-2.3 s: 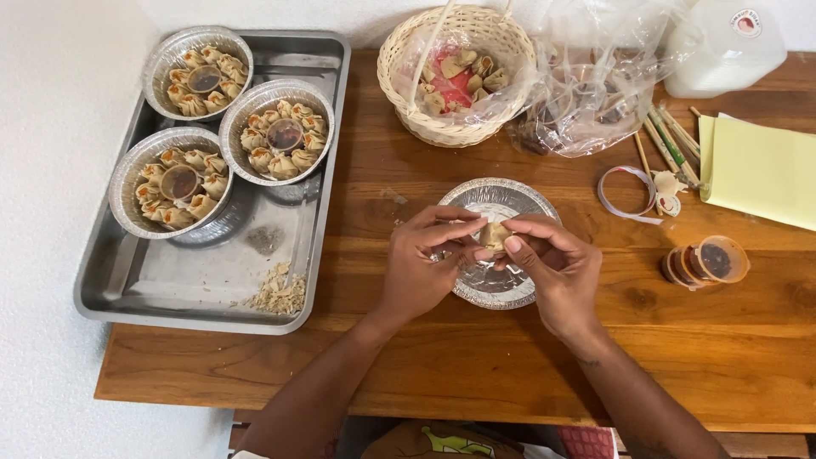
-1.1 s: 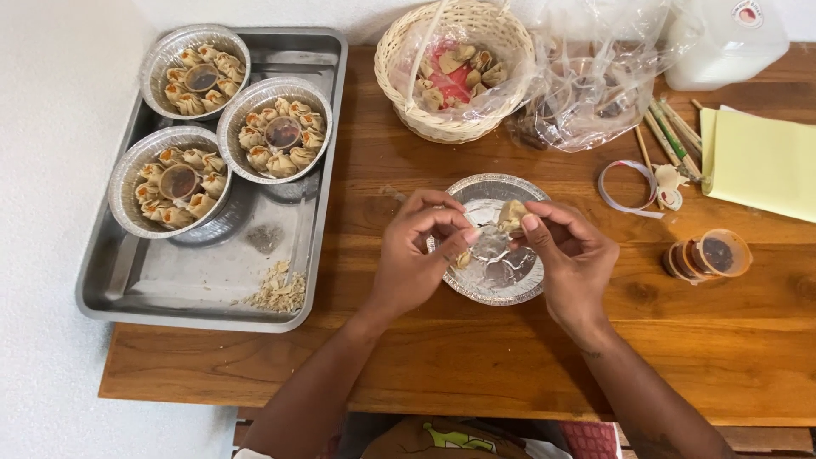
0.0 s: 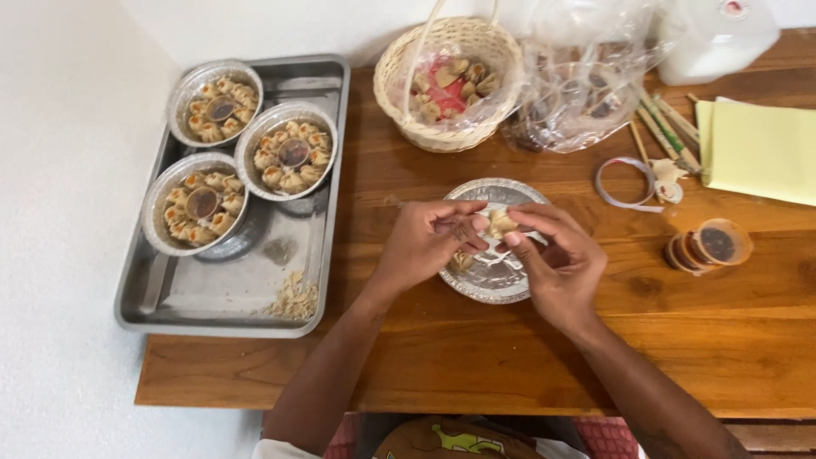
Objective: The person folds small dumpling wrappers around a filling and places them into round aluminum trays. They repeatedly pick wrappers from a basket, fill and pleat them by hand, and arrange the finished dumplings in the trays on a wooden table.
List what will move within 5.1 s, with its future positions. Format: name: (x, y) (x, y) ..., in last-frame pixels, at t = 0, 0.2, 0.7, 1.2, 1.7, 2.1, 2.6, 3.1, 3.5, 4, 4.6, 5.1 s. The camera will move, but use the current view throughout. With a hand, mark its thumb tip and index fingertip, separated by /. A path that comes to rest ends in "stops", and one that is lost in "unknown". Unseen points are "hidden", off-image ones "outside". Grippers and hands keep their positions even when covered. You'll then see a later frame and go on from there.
small pleated dumpling: (501, 224) (502, 227) (484, 239) (482, 234) stops
left hand: (486, 222)/(488, 205) (494, 233)/(490, 211) (481, 247)/(476, 222) (482, 249)/(475, 215) (487, 253)/(477, 207) (489, 252)/(478, 216) (488, 250)/(480, 213) (484, 241)/(477, 217) (486, 254)/(473, 218) (489, 255)/(482, 221) (487, 252)/(480, 217) (483, 248)/(479, 220)
right hand: (509, 230)/(516, 207) (502, 234)/(513, 204) (481, 248)/(482, 227) (486, 243)/(488, 219) (495, 239)/(496, 213) (498, 235)/(496, 218) (494, 235)/(494, 220) (497, 238)/(495, 218) (501, 235)/(497, 216) (497, 237)/(499, 220) (492, 242)/(498, 214) (493, 239)/(496, 213)

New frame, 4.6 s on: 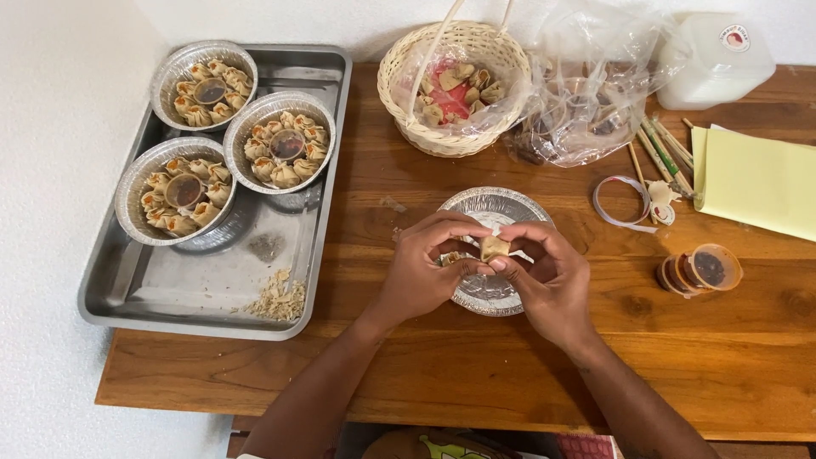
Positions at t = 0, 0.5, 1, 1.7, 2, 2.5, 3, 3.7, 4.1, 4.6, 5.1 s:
small pleated dumpling: (495, 249) (495, 246) (491, 242) (506, 227) (500, 234) (504, 254) (505, 249) (490, 245) stops
round aluminum foil tray: (495, 251) (495, 251) (495, 251) (495, 251) (492, 252) (498, 283) stops
left hand: (494, 267)/(488, 230) (490, 262)/(487, 233) (490, 262)/(484, 222) (458, 221)/(447, 199) (450, 230)/(461, 212) (473, 275)/(487, 245) (473, 273)/(479, 248) (471, 266)/(481, 249) (472, 267)/(480, 245) (457, 296)/(485, 236) (472, 297)/(487, 236)
right hand: (496, 256)/(505, 228) (499, 253)/(504, 227) (499, 250)/(506, 218) (515, 235)/(519, 219) (510, 240)/(506, 233) (517, 260)/(505, 250) (502, 262)/(510, 239) (496, 262)/(489, 237) (498, 259)/(501, 234) (493, 267)/(494, 233) (502, 258)/(496, 235)

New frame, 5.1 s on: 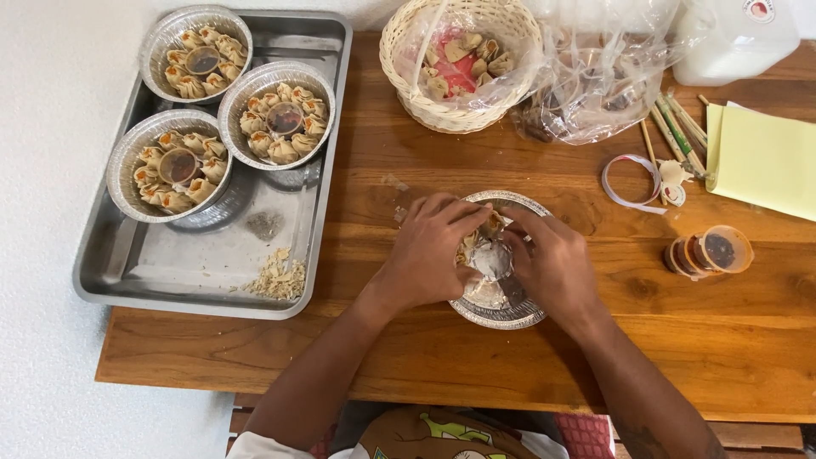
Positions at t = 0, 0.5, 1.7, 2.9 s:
left hand: (475, 277)/(491, 215) (467, 226)/(485, 214) (470, 219)/(496, 214) (450, 235)/(470, 232)
right hand: (506, 237)/(501, 214) (513, 223)/(507, 226) (525, 220)/(511, 230) (481, 47)/(479, 45)

